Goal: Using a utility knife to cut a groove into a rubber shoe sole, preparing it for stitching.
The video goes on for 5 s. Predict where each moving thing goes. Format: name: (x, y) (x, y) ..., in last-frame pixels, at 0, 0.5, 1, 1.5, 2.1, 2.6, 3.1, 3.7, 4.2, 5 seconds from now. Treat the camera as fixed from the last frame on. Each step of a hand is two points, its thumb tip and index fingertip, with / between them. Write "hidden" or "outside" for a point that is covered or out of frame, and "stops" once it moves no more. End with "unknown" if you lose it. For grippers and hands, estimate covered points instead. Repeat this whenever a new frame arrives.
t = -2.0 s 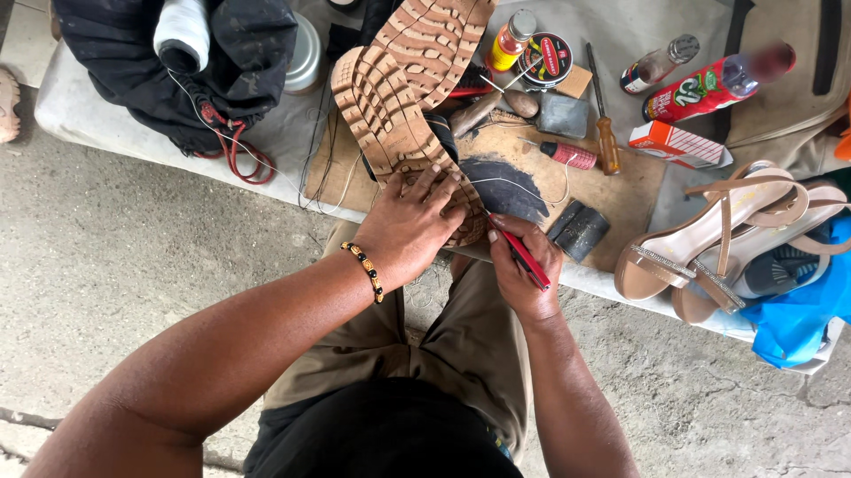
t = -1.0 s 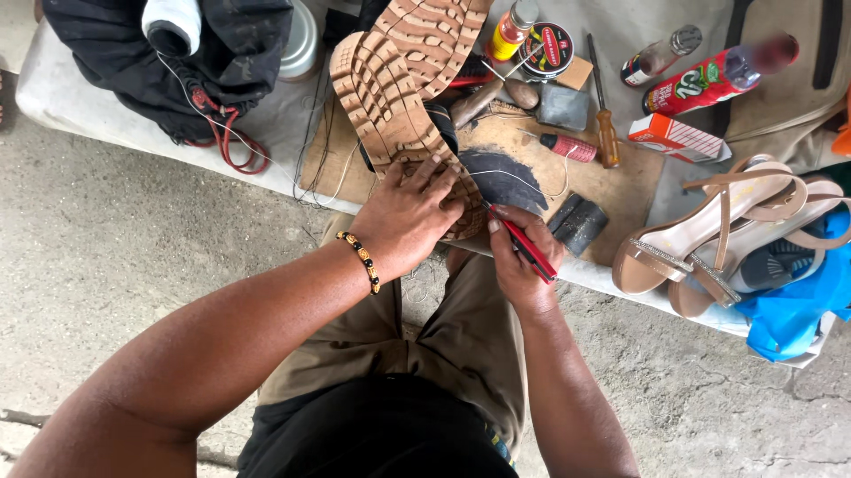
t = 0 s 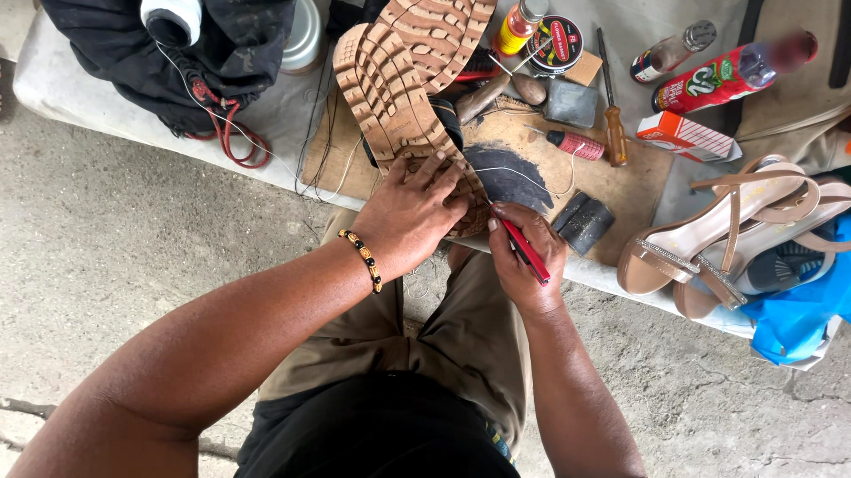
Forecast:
red utility knife: (524, 247) (516, 260) (540, 230) (536, 236) (558, 234) (534, 232) (562, 234) (571, 246) (561, 247) (518, 215)
left hand: (432, 218)/(467, 201) (431, 220)/(467, 201) (425, 221)/(465, 203) (423, 221)/(465, 202) (428, 217)/(467, 201) (428, 217)/(468, 200) (427, 219)/(464, 202) (430, 234)/(468, 224) (397, 219)/(446, 195) (405, 221)/(445, 199)
right hand: (494, 217)/(496, 209) (497, 232)/(490, 221) (500, 212)/(503, 203) (499, 219)/(504, 207) (522, 208)/(527, 196) (500, 215)/(503, 204) (525, 212)/(526, 201) (538, 224)/(537, 214) (525, 226)/(527, 213) (483, 197)/(488, 187)

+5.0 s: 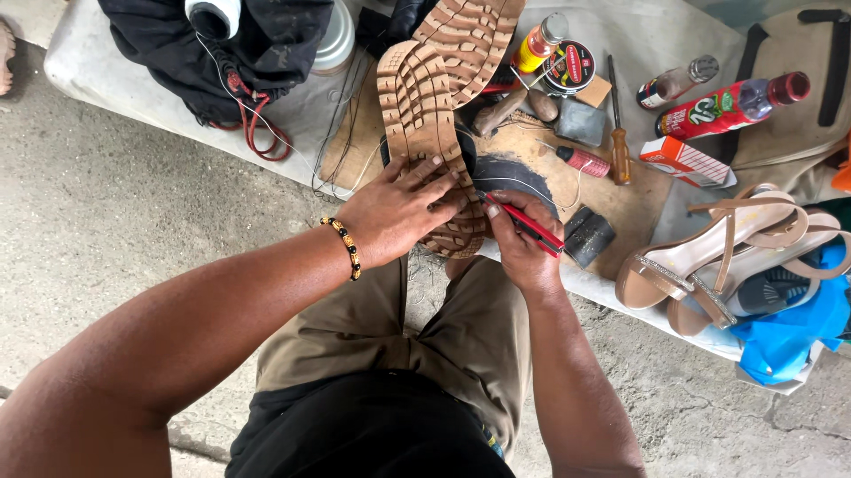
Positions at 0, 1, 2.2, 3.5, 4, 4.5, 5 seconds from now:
red utility knife: (527, 224) (516, 253) (496, 253) (534, 227) (549, 239) (534, 245) (520, 263)
left hand: (415, 223)/(456, 205) (419, 223)/(459, 204) (421, 223)/(463, 201) (416, 225)/(458, 207) (417, 240)/(460, 204) (425, 251)/(465, 202) (427, 253)/(466, 201)
right hand: (494, 205)/(499, 196) (490, 226)/(489, 221) (482, 224)/(478, 215) (498, 214)/(499, 204) (512, 218)/(516, 209) (499, 224)/(505, 215) (493, 236)/(495, 228)

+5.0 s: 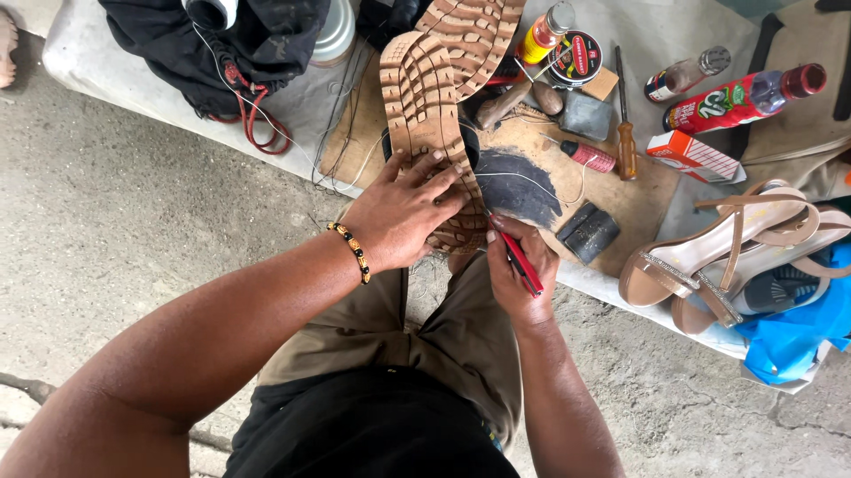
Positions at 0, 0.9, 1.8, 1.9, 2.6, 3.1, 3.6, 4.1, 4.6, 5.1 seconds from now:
shoe with tan rubber sole: (431, 143) (431, 140) (431, 141) (431, 141) (430, 142) (432, 142) (433, 148) (453, 171) (461, 179) (461, 181)
red utility knife: (519, 259) (535, 252) (492, 264) (491, 267) (536, 259) (539, 261) (532, 258) (531, 261) (537, 228) (539, 227)
left hand: (425, 248)/(464, 196) (425, 246)/(460, 200) (422, 245)/(465, 195) (422, 246)/(466, 196) (423, 246)/(462, 197) (428, 254)/(462, 199) (424, 116)/(398, 36) (460, 166)/(466, 113) (464, 171)/(480, 102) (465, 155)/(480, 113)
right hand: (492, 232)/(494, 223) (510, 224)/(513, 216) (488, 236)/(485, 226) (486, 239)/(482, 229) (504, 235)/(509, 227) (508, 233)/(513, 226) (506, 232)/(506, 223) (502, 238)/(504, 229) (506, 206)/(509, 198) (510, 202)/(514, 193)

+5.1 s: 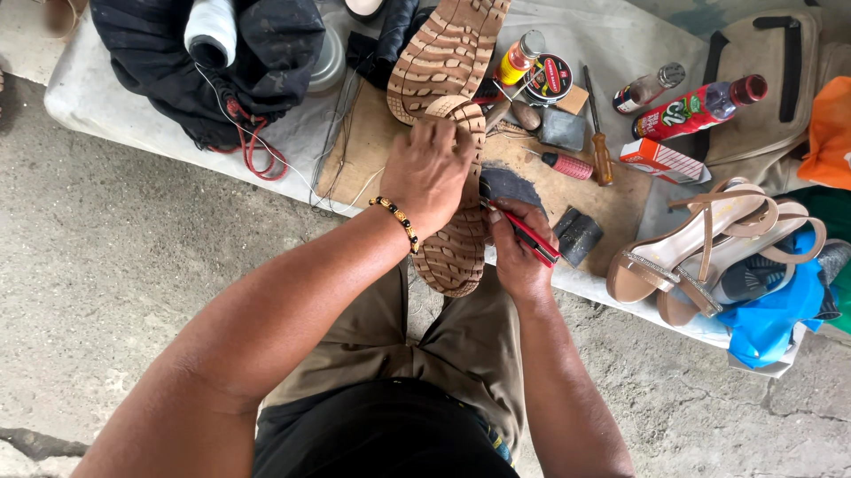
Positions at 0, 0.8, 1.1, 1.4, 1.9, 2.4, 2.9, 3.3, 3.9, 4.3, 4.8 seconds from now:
shoe with tan rubber sole: (451, 197) (448, 201) (446, 201) (448, 200) (436, 212) (429, 223) (430, 217) (431, 216) stops
red utility knife: (527, 235) (528, 242) (516, 264) (537, 288) (556, 251) (539, 258) (524, 240) (518, 240) (510, 244) (506, 256) (513, 263)
left hand: (453, 172)/(464, 133) (448, 200)/(473, 154) (456, 202)/(465, 158) (437, 168)/(427, 93) (399, 187)/(364, 140) (444, 188)/(428, 156) (439, 182)/(430, 159) stops
right hand: (498, 214)/(501, 205) (505, 217)/(503, 209) (492, 240)/(492, 231) (514, 270)/(514, 262) (527, 233)/(528, 226) (503, 243)/(501, 231) (487, 228)/(494, 205) (481, 227)/(483, 217) (476, 227)/(473, 216) (476, 237)/(474, 228) (483, 244)/(480, 235)

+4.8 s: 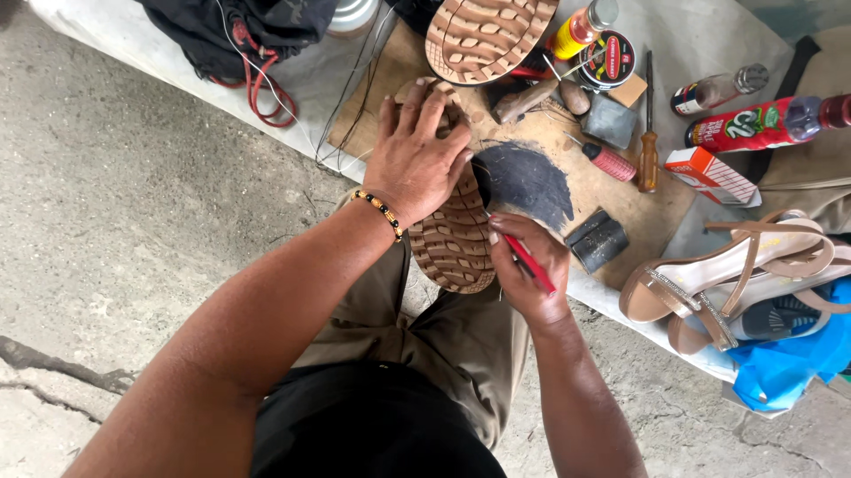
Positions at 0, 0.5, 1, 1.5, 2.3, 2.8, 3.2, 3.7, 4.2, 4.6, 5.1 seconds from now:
red utility knife: (527, 260) (527, 250) (512, 255) (518, 268) (542, 235) (534, 252) (561, 260) (546, 251) (537, 257) (529, 271) (528, 273)
right hand: (498, 234)/(496, 224) (497, 221)/(499, 209) (489, 221)/(491, 211) (491, 240)/(493, 226) (503, 212)/(502, 204) (501, 228)/(502, 214) (527, 238)/(529, 222) (508, 229)/(512, 219) (503, 233)/(505, 221) (501, 246)/(501, 231) (501, 248)/(503, 238)

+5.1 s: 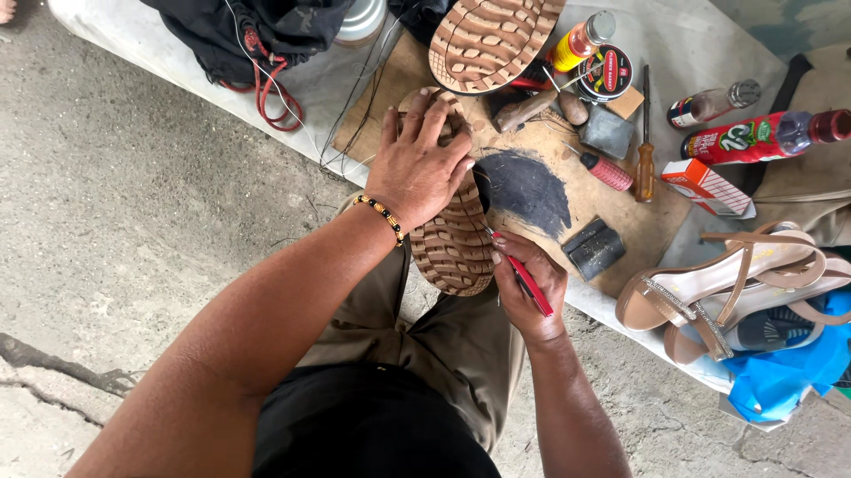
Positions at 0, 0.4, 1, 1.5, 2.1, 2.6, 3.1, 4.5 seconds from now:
red utility knife: (525, 279) (528, 285) (530, 274) (504, 293) (559, 278) (541, 273) (545, 267) (538, 253)
right hand: (499, 254)/(501, 244) (500, 260)/(501, 251) (502, 246)/(504, 233) (490, 261)/(491, 253) (519, 256)/(523, 244) (507, 246)/(505, 236) (510, 243)/(512, 233) (505, 229)/(509, 218)

